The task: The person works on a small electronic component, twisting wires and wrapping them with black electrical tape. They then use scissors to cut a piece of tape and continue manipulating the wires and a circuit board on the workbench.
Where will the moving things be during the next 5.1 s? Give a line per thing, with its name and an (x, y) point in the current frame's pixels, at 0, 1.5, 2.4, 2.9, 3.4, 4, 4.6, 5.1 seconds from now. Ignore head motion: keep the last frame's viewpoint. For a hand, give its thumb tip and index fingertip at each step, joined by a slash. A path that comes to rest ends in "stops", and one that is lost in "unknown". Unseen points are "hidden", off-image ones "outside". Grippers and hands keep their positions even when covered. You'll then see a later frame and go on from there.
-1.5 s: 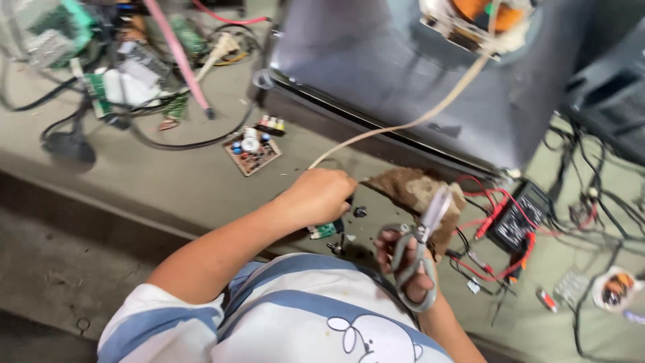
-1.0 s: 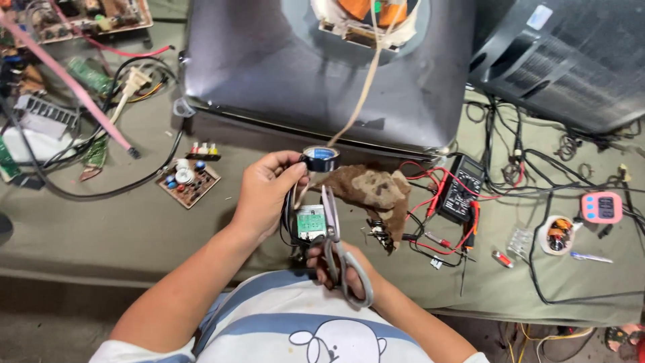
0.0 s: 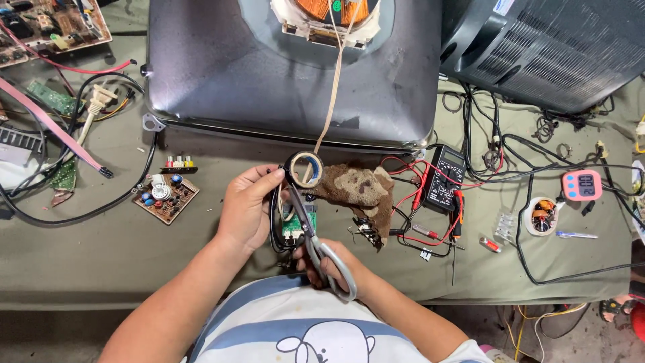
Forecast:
grey-handled scissors: (315, 242) (312, 239) (319, 238) (321, 238) (323, 239) (337, 221) (353, 218) (366, 219)
roll of black electrical tape: (304, 169) (296, 164) (314, 174) (316, 171) (321, 178) (302, 176) stops
small green circuit board with black wires: (297, 222) (303, 217) (305, 217) (305, 220) (304, 221) (312, 219) (318, 218) (310, 222)
beige cable: (331, 109) (331, 106) (332, 110) (333, 111) (333, 112) (310, 106) (300, 114) (316, 131)
left hand: (281, 172)/(279, 170) (278, 168)/(276, 167) (297, 179)/(294, 179) (297, 180)/(297, 180) (302, 186)/(301, 187) (300, 210)/(301, 205) (314, 230)/(309, 230) (324, 238)/(326, 224)
right hand: (325, 262)/(297, 256) (315, 256)/(297, 256) (329, 252)/(304, 255) (332, 257)/(308, 259) (346, 262)/(304, 256) (316, 244)/(321, 232) (325, 231)/(332, 218) (330, 229)/(342, 214)

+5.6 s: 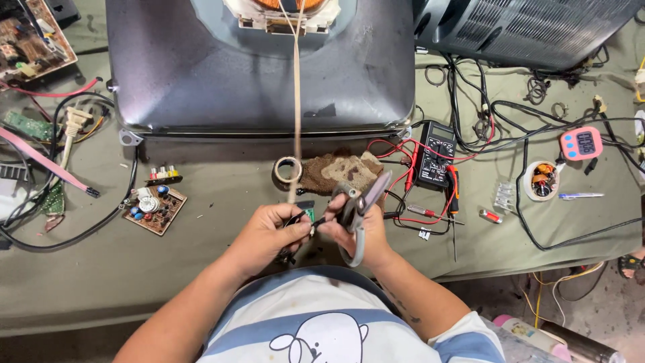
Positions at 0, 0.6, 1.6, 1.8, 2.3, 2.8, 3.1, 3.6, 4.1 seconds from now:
grey-handled scissors: (358, 214) (360, 207) (352, 223) (349, 225) (348, 227) (348, 230) (347, 231) (345, 232) (344, 227)
small green circuit board with black wires: (305, 216) (314, 225) (310, 232) (311, 231) (314, 233) (311, 228) (310, 223) (315, 221) (310, 225)
beige cable: (297, 121) (298, 121) (296, 119) (296, 117) (292, 113) (293, 117) (294, 120) (293, 117) (283, 122)
left hand: (311, 227)/(310, 228) (307, 214)/(305, 214) (305, 221)/(311, 219) (305, 222)/(312, 213) (315, 226)/(315, 218) (309, 229)/(313, 228) (310, 232)/(312, 227) (312, 233)/(314, 232) (307, 227)/(310, 226)
right hand: (319, 227)/(331, 209) (324, 217)/(336, 199) (321, 225)/(330, 210) (319, 225)/(329, 213) (323, 224)/(333, 210) (320, 228)/(331, 219) (316, 232)/(329, 223) (315, 233)/(328, 224) (318, 227)/(332, 214)

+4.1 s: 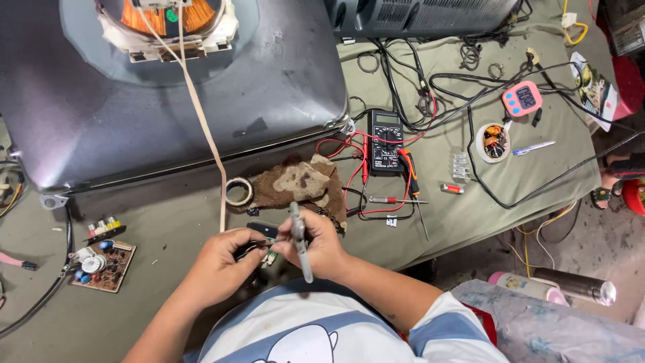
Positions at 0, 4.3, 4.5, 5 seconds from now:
small green circuit board with black wires: (266, 247) (230, 244) stops
beige cable: (213, 149) (200, 144) stops
left hand: (263, 250)/(267, 247) (58, 322)/(56, 314) (117, 297)/(115, 287) (180, 240)/(186, 226)
right hand: (274, 247)/(285, 230) (503, 96)/(533, 86) (506, 100)/(526, 91) (547, 88)/(551, 105)

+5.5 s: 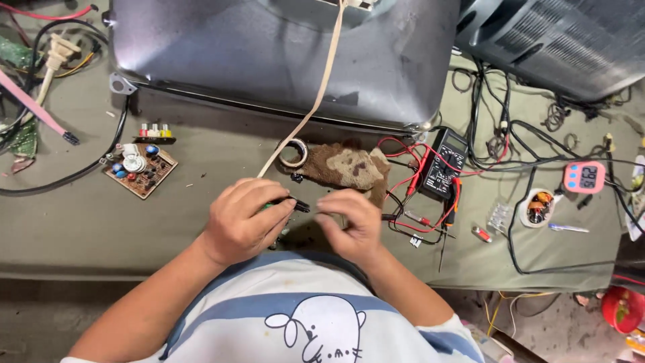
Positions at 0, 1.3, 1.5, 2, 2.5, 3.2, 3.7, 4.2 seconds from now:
small green circuit board with black wires: (282, 209) hidden hidden (283, 230) (282, 239) (281, 236) (281, 228) (281, 228)
left hand: (291, 210)/(294, 207) (292, 212)/(285, 213) (289, 216)/(279, 223) (295, 212)/(283, 222) (297, 212)/(280, 219) (294, 211)/(292, 202) outside outside
right hand: (314, 213)/(316, 208) (304, 202)/(306, 204) (298, 216)/(301, 214) (300, 214)/(300, 212) (304, 213)/(305, 210) (302, 217)/(302, 213) outside (530, 9)/outside

